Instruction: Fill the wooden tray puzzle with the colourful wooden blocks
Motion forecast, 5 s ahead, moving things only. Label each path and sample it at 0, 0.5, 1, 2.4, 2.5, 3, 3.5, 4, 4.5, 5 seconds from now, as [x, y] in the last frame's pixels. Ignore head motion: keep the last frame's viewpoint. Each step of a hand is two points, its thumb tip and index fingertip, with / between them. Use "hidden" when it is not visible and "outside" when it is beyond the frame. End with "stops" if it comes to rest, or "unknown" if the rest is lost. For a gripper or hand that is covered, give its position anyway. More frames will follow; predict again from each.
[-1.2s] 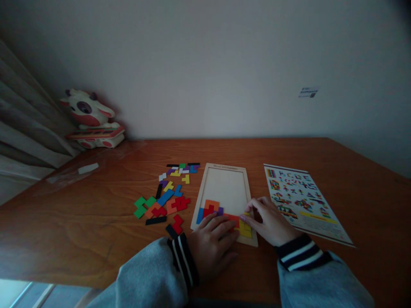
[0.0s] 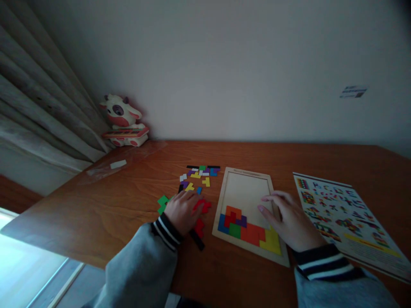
blue L-shaped block: [191, 195] [191, 195] [194, 197] [198, 197] [199, 197] [210, 202] [222, 205] [222, 202] [230, 211] [220, 195]
blue L-shaped block: [184, 200] [184, 200] [186, 200] [191, 198] [192, 197] [219, 202] [244, 203] [272, 194] [262, 200] [259, 202]
left hand: [202, 203]/[204, 199] [191, 199]/[190, 195] [192, 203]/[193, 192] [194, 202]/[198, 194] [194, 201]/[198, 194] [208, 202]/[213, 200] [224, 209]/[223, 201] [223, 206]/[222, 205] [231, 219]/[237, 211] [222, 201]/[222, 200]
right hand: [262, 207]/[262, 201] [260, 203]/[260, 197] [262, 204]/[262, 197] [262, 206]/[261, 200] [262, 206]/[261, 200] [241, 212]/[239, 206] [247, 208]/[245, 210] [276, 200]/[271, 203] [268, 201]/[265, 194] [264, 201]/[259, 193]

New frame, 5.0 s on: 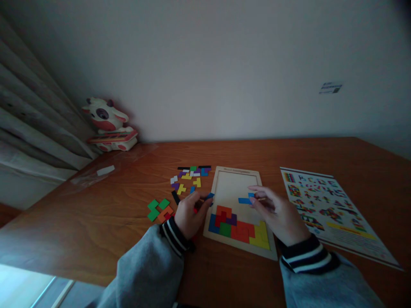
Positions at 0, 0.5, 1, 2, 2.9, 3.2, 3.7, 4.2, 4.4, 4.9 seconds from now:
blue L-shaped block: [209, 196] [210, 195] [219, 201] [215, 208] [215, 204] [216, 208] [216, 208] hidden hidden hidden
blue L-shaped block: [247, 199] [244, 200] [248, 201] [247, 207] [250, 204] [245, 202] [243, 198] [215, 210] [204, 221] [195, 237]
left hand: [212, 201]/[212, 200] [208, 199]/[213, 195] [216, 207]/[221, 201] [212, 209]/[220, 205] [229, 250]/[230, 218] [234, 244]/[232, 219] [173, 190]/[174, 186] [198, 221]/[200, 208] [196, 217]/[199, 207] [195, 216]/[198, 203]
right hand: [252, 198]/[248, 191] [249, 200]/[246, 195] [252, 201]/[248, 197] [251, 204]/[246, 199] [255, 203]/[251, 199] [250, 202]/[248, 199] [246, 199]/[247, 196] [218, 210]/[217, 209] [207, 219]/[206, 217] [202, 213]/[196, 205]

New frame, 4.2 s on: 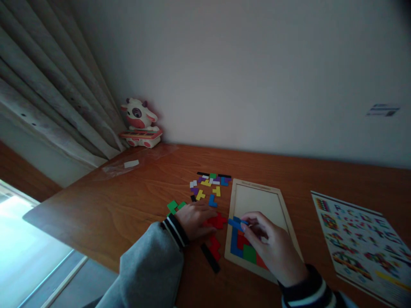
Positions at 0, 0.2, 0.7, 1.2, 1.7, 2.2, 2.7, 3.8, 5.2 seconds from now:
blue L-shaped block: [238, 224] [225, 232] [213, 248] stops
red wooden block: [214, 222] [214, 222] [212, 218] [213, 216] [214, 218] [214, 217] [214, 219] [213, 221] [219, 214]
red wooden block: [222, 221] [222, 221] [220, 217] [221, 215] [221, 217] [221, 217] [222, 220] [222, 221] [234, 215]
left hand: [218, 231]/[220, 218] [216, 227]/[220, 217] [215, 225]/[218, 212] [207, 226]/[210, 213] [207, 226]/[212, 213] [208, 227]/[211, 212] [204, 225]/[208, 209] [204, 226]/[208, 213] [207, 218]/[210, 206]
right hand: [242, 225]/[240, 223] [230, 232]/[228, 229] [222, 224]/[217, 214] [214, 225]/[214, 212] [213, 225]/[214, 212] [212, 225]/[214, 211] [213, 227]/[215, 214] [214, 226]/[215, 218] [225, 217]/[223, 210]

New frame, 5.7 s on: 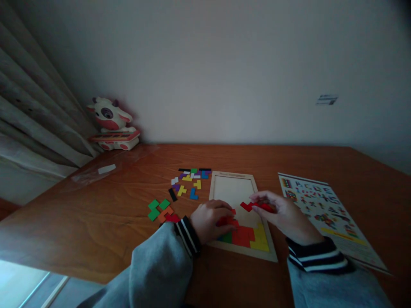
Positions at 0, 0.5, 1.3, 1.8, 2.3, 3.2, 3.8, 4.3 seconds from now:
orange wooden block: [230, 217] [240, 216] [238, 219] [238, 220] [241, 218] stops
red wooden block: [247, 206] [248, 208] [245, 217] stops
red wooden block: [264, 206] [267, 207] [257, 211] [258, 211] [260, 214] [252, 223] stops
left hand: [236, 228]/[234, 218] [245, 235]/[247, 223] [241, 230]/[242, 223] [242, 234]/[246, 222] [243, 237]/[249, 224] [242, 234]/[248, 224] [242, 233]/[247, 225] [237, 230]/[243, 225]
right hand: [252, 206]/[250, 200] [255, 207]/[251, 202] [248, 213]/[245, 208] [249, 214]/[246, 210] [258, 213]/[252, 210] [253, 220]/[254, 211] [254, 211]/[256, 213] [259, 203]/[259, 209]

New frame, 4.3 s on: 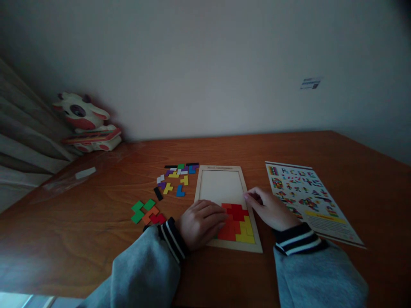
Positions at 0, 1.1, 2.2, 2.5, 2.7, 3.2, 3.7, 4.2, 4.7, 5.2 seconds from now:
blue L-shaped block: hidden [183, 234] [203, 202] [213, 201] [213, 206] [212, 206] [215, 209] stops
green wooden block: [137, 212] [137, 212] [137, 212] [137, 212] [137, 212] [137, 212] [141, 211] [144, 209] [148, 207] [142, 202]
left hand: [223, 225]/[229, 218] [175, 244]/[180, 210] [197, 207]/[202, 199] [203, 225]/[207, 215] [206, 231]/[208, 218] [205, 231]/[208, 218] [169, 195]/[153, 182] [160, 188]/[160, 178] [164, 232]/[160, 190] [149, 218]/[159, 207]
right hand: [245, 194]/[246, 200] [212, 204]/[210, 206] [210, 202]/[206, 197] [218, 201]/[215, 200] [218, 203]/[215, 202] [217, 204]/[215, 203] [240, 192]/[240, 192] [247, 197]/[246, 195] [250, 208]/[245, 197] [252, 209]/[249, 199]

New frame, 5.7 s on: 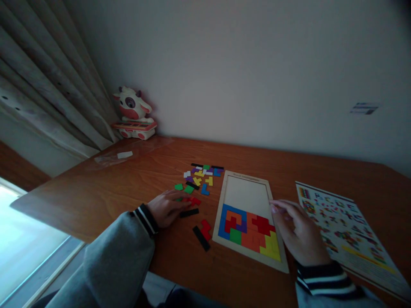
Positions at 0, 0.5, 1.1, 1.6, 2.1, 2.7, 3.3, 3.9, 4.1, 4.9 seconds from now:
orange wooden block: hidden hidden hidden hidden hidden [180, 202] [182, 187] [194, 180] [190, 177] [208, 187]
red wooden block: [193, 201] [193, 201] [196, 202] [187, 203] [188, 203] [189, 203] [188, 204] [188, 205] [188, 207] [248, 188]
left hand: [182, 208]/[194, 205] [187, 208]/[197, 205] [189, 213]/[197, 202] [193, 210]/[193, 200] [187, 211]/[186, 202] [184, 206]/[189, 201] [181, 191]/[182, 187] [192, 185]/[191, 180] [189, 181]/[188, 176] [208, 190]/[206, 185]
right hand: [272, 210]/[268, 203] [205, 210]/[199, 205] [199, 204]/[193, 199] [196, 206]/[192, 205] [192, 208]/[192, 205] [192, 210]/[193, 203] [188, 211]/[189, 204] [188, 209]/[188, 201] [186, 210]/[187, 203] [243, 193]/[245, 194]

